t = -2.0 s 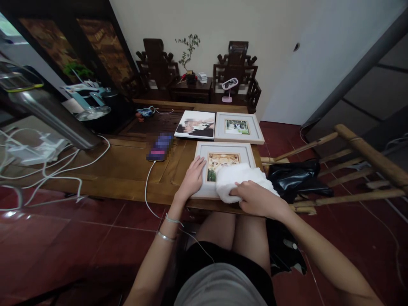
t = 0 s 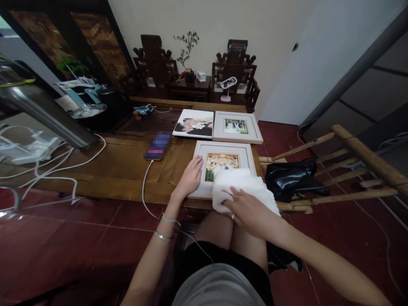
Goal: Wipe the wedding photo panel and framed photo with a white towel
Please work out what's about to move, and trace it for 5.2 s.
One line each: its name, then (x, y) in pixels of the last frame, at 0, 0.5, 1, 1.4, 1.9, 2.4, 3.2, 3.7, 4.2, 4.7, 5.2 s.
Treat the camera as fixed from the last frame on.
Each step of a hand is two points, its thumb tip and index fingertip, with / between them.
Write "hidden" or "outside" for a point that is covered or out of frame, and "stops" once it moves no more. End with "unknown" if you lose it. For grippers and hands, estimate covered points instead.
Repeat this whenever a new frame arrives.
white towel: (242, 190) (242, 156) (232, 176) (225, 168) (221, 162) (225, 141) (259, 153) (256, 166) (257, 170) (243, 181) (245, 150)
right hand: (229, 212)/(222, 206) (229, 161)/(223, 154) (230, 194)/(216, 190) (220, 182)/(211, 180) (207, 176)/(206, 177) (213, 149)/(210, 148) (252, 162)/(245, 163) (250, 180)/(241, 178) (252, 186)/(243, 184) (234, 197)/(225, 194) (239, 158)/(229, 154)

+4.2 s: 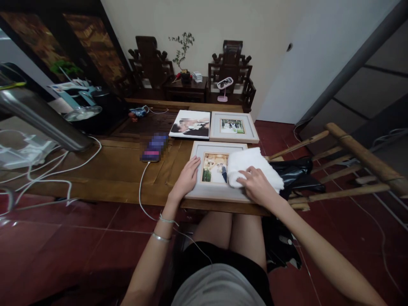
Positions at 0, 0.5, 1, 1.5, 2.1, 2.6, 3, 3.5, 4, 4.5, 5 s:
white towel: (253, 169) (239, 180) (241, 149) (240, 176) (239, 147) (241, 186) (239, 145) (239, 180) (239, 150) (239, 181) (240, 149)
right hand: (249, 185)/(239, 183) (231, 196)/(222, 194) (235, 157)/(225, 153) (234, 192)/(223, 190) (234, 157)/(226, 154) (239, 205)/(224, 203) (234, 158)/(224, 153) (239, 197)/(221, 192) (236, 160)/(226, 155) (240, 198)/(222, 192) (234, 159)/(225, 153)

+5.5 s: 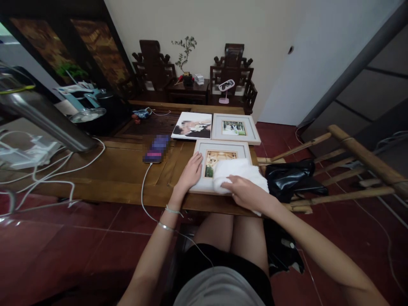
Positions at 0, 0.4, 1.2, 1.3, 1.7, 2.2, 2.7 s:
white towel: (239, 177) (227, 152) (218, 161) (219, 154) (223, 142) (254, 160) (216, 174)
right hand: (235, 192)/(223, 189) (222, 164)/(211, 160) (209, 176)/(204, 176) (209, 167)/(204, 166) (217, 154)/(210, 152) (246, 172)/(240, 169) (210, 192)/(202, 190)

